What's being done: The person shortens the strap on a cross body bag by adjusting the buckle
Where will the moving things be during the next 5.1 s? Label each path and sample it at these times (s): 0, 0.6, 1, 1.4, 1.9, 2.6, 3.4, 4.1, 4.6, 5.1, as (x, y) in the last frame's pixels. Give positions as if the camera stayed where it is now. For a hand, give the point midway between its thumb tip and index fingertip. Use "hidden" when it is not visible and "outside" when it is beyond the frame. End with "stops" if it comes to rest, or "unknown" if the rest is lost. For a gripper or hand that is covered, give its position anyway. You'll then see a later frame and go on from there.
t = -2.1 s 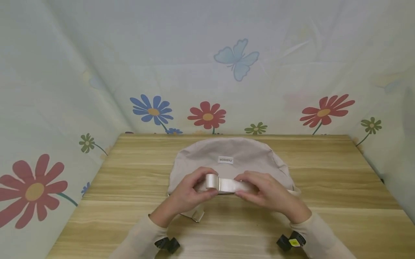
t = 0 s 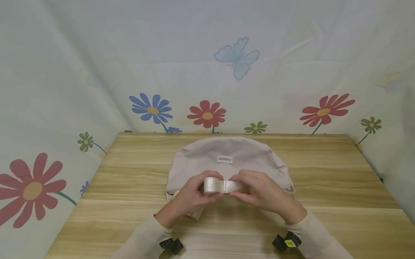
left hand: (218, 185) (220, 185) (219, 186) (220, 187) (215, 187) (191, 186) (217, 183) (227, 183) (223, 184) (223, 183)
right hand: (225, 188) (224, 187) (224, 185) (226, 185) (227, 184) (233, 181) (231, 181) (234, 184) (243, 183) (244, 187)

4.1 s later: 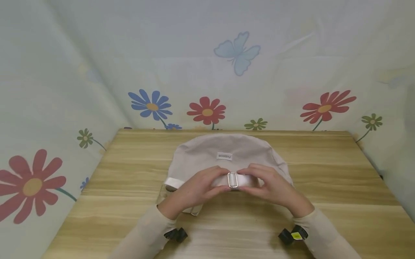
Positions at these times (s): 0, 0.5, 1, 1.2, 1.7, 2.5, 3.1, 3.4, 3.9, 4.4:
left hand: (226, 180) (223, 181) (223, 180) (220, 180) (220, 180) (218, 177) (216, 177) stops
right hand: (234, 181) (242, 181) (243, 185) (246, 185) (247, 180) (240, 177) (235, 178) (232, 182) (231, 180) (229, 180)

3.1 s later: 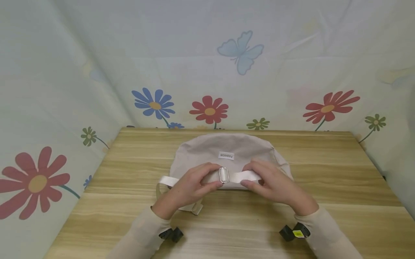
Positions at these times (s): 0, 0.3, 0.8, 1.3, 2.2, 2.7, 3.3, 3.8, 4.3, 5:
left hand: (218, 175) (218, 175) (217, 173) (218, 173) (218, 171) (220, 173) (221, 175) (220, 175) (220, 173) (227, 173)
right hand: (238, 177) (234, 181) (233, 179) (231, 179) (227, 179) (231, 177) (228, 178) (241, 178) (238, 176) (233, 177)

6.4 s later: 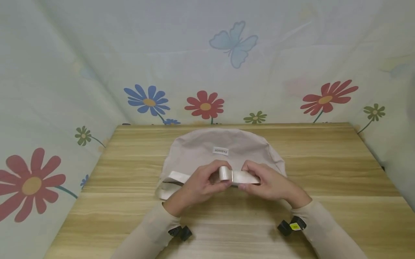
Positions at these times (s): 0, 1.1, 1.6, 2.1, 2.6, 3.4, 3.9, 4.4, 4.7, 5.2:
right hand: (237, 182) (230, 178) (235, 180) (241, 175) (239, 178) (235, 179) (234, 179) (232, 180) (231, 180) (230, 177)

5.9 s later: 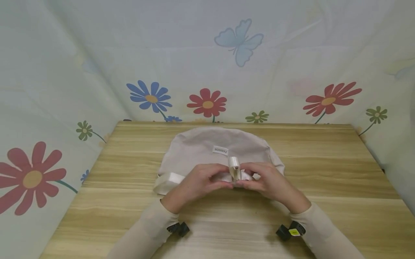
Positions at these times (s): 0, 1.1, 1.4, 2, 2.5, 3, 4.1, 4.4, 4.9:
left hand: (227, 179) (194, 177) (198, 178) (232, 177) (228, 178) (226, 176) (227, 174) stops
right hand: (231, 177) (238, 174) (235, 175) (236, 176) (243, 177) (247, 174) (242, 177) stops

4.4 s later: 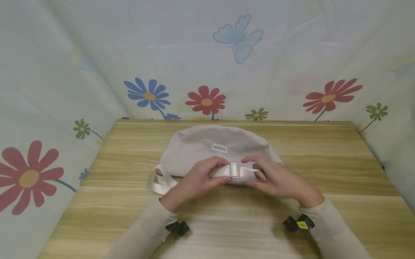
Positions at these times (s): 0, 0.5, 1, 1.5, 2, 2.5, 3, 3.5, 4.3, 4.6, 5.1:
left hand: (225, 172) (224, 171) (225, 171) (227, 171) (230, 173) (230, 168) (232, 170) (233, 170) (232, 172) (231, 175) (217, 174)

